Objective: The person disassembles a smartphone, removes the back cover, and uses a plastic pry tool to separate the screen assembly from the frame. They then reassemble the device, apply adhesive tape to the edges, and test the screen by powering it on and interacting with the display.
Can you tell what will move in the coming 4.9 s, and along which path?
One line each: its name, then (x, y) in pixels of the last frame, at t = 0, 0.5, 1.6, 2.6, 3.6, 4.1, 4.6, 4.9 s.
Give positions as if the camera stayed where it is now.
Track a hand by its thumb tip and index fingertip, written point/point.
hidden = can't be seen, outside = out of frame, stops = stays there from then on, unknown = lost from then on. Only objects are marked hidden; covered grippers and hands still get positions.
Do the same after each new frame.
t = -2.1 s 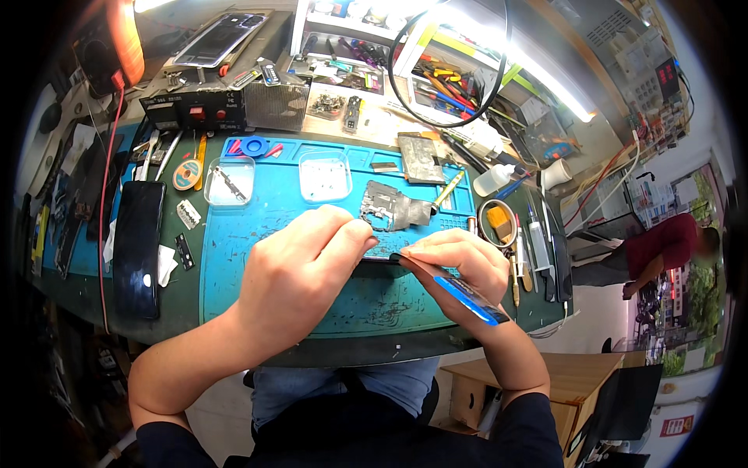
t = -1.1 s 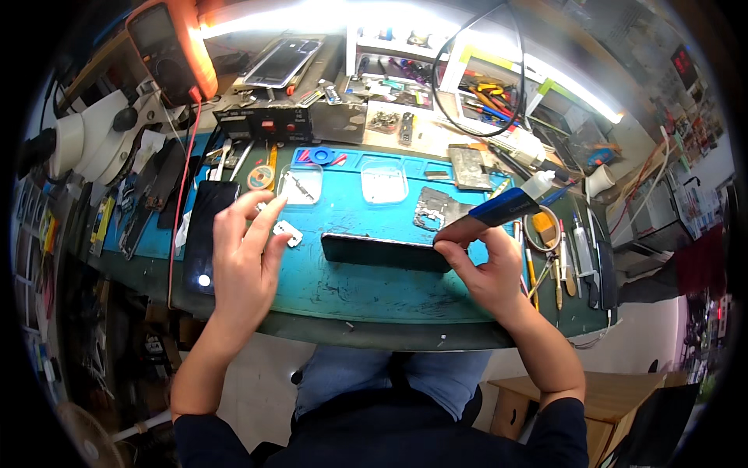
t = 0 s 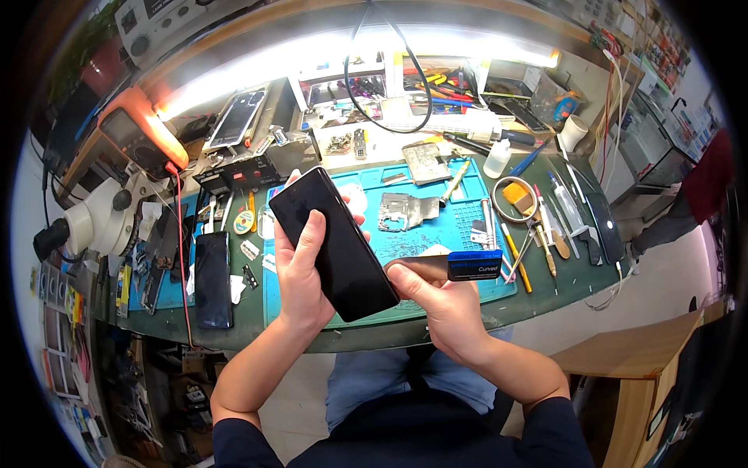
black smartphone: (335, 243) (344, 244) (358, 260) (362, 266) (363, 273) (367, 270) (374, 277) (366, 275)
pry tool with blue and black handle: (451, 267) (444, 253) (413, 264) (392, 279) (396, 290) (411, 305) (416, 289) (415, 294)
small clear dropper bottle: (498, 158) (498, 158) (511, 160) (431, 250) (496, 160) stops
left hand: (315, 215)/(308, 182) (334, 215)/(336, 194) (350, 229)/(364, 214) (332, 213)/(373, 215) (362, 239)/(377, 221) (364, 237)/(370, 220) (377, 253)/(382, 225) (366, 256)/(369, 204)
right hand: (395, 271)/(386, 264) (391, 271)/(387, 257) (494, 164)/(504, 140) (447, 268)/(414, 241) (505, 179)/(506, 155) (404, 285)/(406, 300) (414, 272)/(417, 286) (412, 277)/(412, 293)

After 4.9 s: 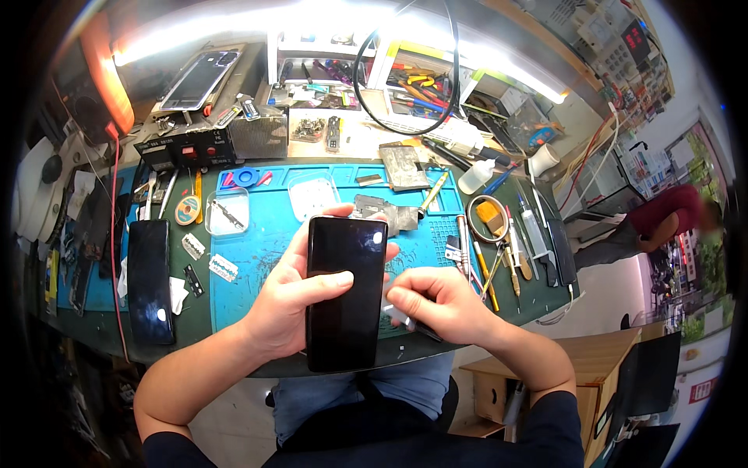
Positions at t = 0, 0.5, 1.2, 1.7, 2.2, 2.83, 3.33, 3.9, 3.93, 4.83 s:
black smartphone: (346, 294) (354, 310) (330, 271) (350, 264) (346, 266) (343, 269) (372, 274) (346, 283) stops
pry tool with blue and black handle: (411, 322) (428, 298) (421, 265) (447, 294) (447, 294) (447, 294) (427, 267) (489, 305) (487, 305) (465, 289)
left hand: (352, 273)/(350, 208) (360, 270)/(365, 243) (294, 203)/(325, 189) (328, 251)/(323, 163) (323, 265)/(335, 181) (340, 308)/(348, 199) (353, 316)/(375, 209) (356, 309)/(407, 237) (356, 309)/(408, 239) (367, 313)/(389, 242)
right hand: (392, 295)/(388, 311) (403, 260)/(401, 277) (390, 271)/(392, 228) (351, 315)/(347, 260) (350, 320)/(351, 260) (356, 329)/(362, 252) (421, 270)/(420, 249) (455, 302)/(435, 274) (452, 302)/(432, 275) (424, 277)/(418, 273)

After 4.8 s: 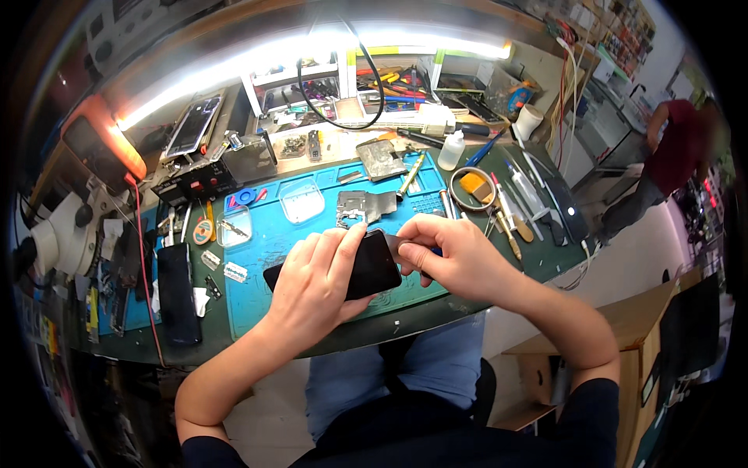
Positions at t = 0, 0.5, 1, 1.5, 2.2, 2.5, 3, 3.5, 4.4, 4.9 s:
black smartphone: (333, 271) (334, 277) (327, 283) (323, 291) (324, 292) (323, 292) (322, 291) (325, 282) stops
pry tool with blue and black handle: (418, 248) (415, 251) (379, 244) (377, 261) (380, 263) (379, 264) (377, 260) (387, 255) (404, 266) (410, 260)
small clear dropper bottle: (451, 150) (451, 150) (457, 147) (397, 224) (398, 224) (397, 223) (448, 170) (453, 153) stops
left hand: (363, 296)/(361, 224) (369, 302)/(363, 230) (361, 311)/(342, 257) (354, 317)/(342, 260) (353, 319)/(346, 259) (352, 319)/(346, 259) (353, 320)/(345, 257) (354, 313)/(347, 243) (359, 313)/(359, 242) (359, 315)/(369, 245)
right hand: (403, 251)/(400, 250) (404, 247)/(406, 249) (450, 164)/(455, 132) (421, 226)/(392, 214) (417, 230)/(385, 218) (418, 232)/(386, 217) (452, 186)/(449, 159) (477, 158)/(479, 130) (391, 255)/(400, 266) (394, 256)/(409, 265)

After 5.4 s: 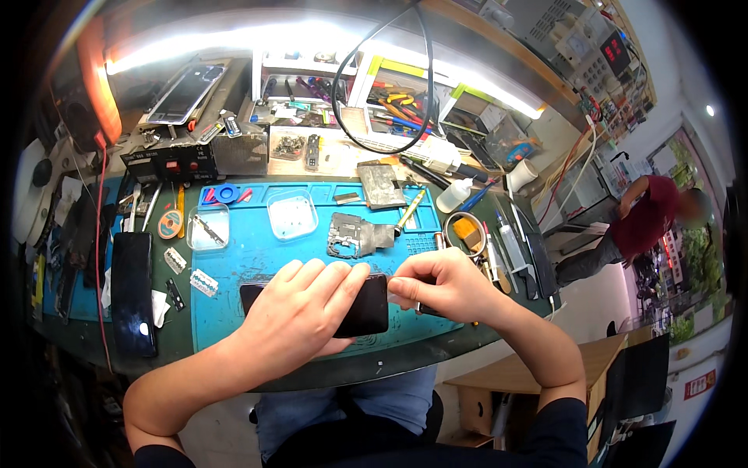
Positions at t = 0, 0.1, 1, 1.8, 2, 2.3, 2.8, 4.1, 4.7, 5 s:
black smartphone: (316, 308) (316, 306) (318, 310) (319, 302) (317, 295) (315, 294) (339, 250) (282, 264) (269, 258) (279, 260)
pry tool with blue and black handle: (420, 307) (419, 305) hidden hidden hidden (431, 306) (426, 302) (370, 351) (360, 323) (379, 326)
small clear dropper bottle: (453, 195) (453, 195) (453, 195) (453, 195) (453, 195) (453, 195) (453, 195) (453, 195) (458, 189) (396, 270)
left hand: (342, 341)/(362, 267) (343, 340)/(362, 266) (332, 340)/(367, 280) (324, 333)/(372, 284) (316, 328)/(366, 285) (307, 322)/(362, 298) (295, 281)/(294, 190) (235, 192)/(288, 176) (227, 198)/(289, 197) (233, 200)/(300, 200)
right hand: (392, 284)/(394, 295) (392, 283)/(392, 295) (385, 299)/(394, 299) (395, 304)/(404, 299) (392, 306)/(393, 291) (373, 313)/(367, 293) (374, 286)/(365, 277) (345, 326)/(336, 339) (442, 202)/(458, 175) (410, 267)/(390, 242)

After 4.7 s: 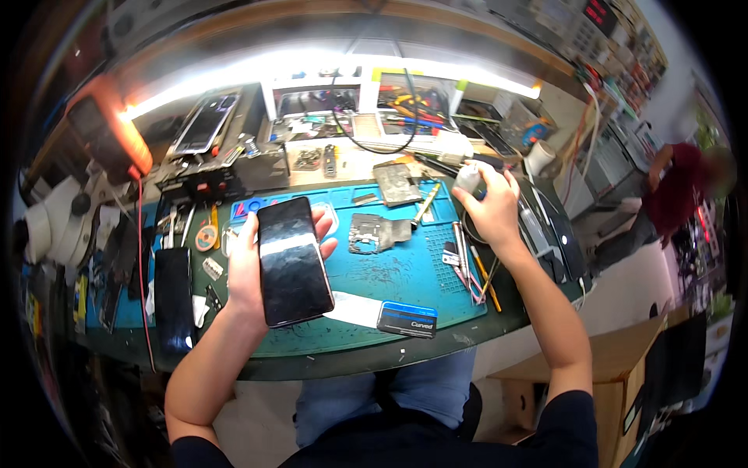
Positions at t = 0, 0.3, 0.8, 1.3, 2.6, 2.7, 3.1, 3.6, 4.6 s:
black smartphone: (293, 262) (303, 263) (307, 264) (311, 268) (313, 267) (315, 268) (302, 262) (297, 259) (316, 277)
pry tool with blue and black handle: (381, 315) (397, 317) (404, 318) (407, 329) (399, 331) (400, 334) (393, 323) (387, 318) (374, 338)
small clear dropper bottle: (467, 179) (403, 261) (385, 270) (490, 177) (461, 184) stops
left hand: (251, 214)/(305, 207) (257, 215)/(315, 208) (262, 214)/(322, 208) (271, 219)/(328, 216) (262, 217)/(307, 196) (266, 217)/(309, 196) (249, 219)/(294, 194) (243, 218)/(297, 200) (283, 219)/(330, 207)
right hand: (453, 193)/(465, 166) (417, 257)/(390, 235) (395, 266)/(365, 259) (479, 184)/(486, 166) (365, 310)/(369, 320) (365, 314)/(369, 323) (365, 296)/(364, 307) (358, 290)/(357, 303) (354, 317)/(361, 327)

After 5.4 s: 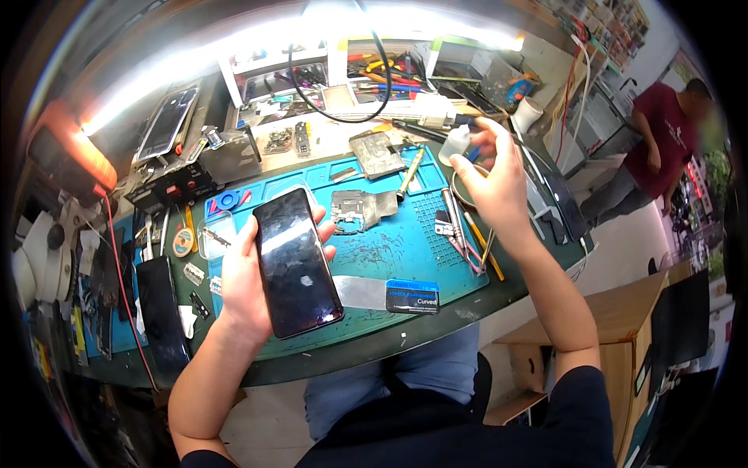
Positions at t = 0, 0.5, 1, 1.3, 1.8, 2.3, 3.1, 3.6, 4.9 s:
black smartphone: (297, 263) (311, 265) (313, 265) (313, 264) (318, 265) (312, 270) (309, 263) (315, 273) (313, 276)
pry tool with blue and black handle: (387, 295) (407, 301) (410, 304) (414, 306) (410, 313) (395, 320) (396, 311) (392, 308) (389, 303)
small clear dropper bottle: (455, 145) (428, 200) (384, 258) (385, 257) (476, 139) (455, 146) stops
left hand: (256, 214)/(307, 200) (270, 215)/(322, 206) (275, 212)/(326, 205) (275, 212)/(326, 203) (276, 213)/(333, 208) (268, 211)/(309, 183) (250, 204)/(302, 181) (267, 211)/(320, 195) (261, 214)/(311, 198)
right hand: (452, 164)/(474, 134) (435, 203)/(415, 165) (404, 248)/(377, 240) (406, 245)/(378, 239) (463, 149)/(473, 132) (397, 268)/(394, 266) (355, 290)/(360, 306) (351, 289)/(359, 306) (350, 271)/(353, 294)

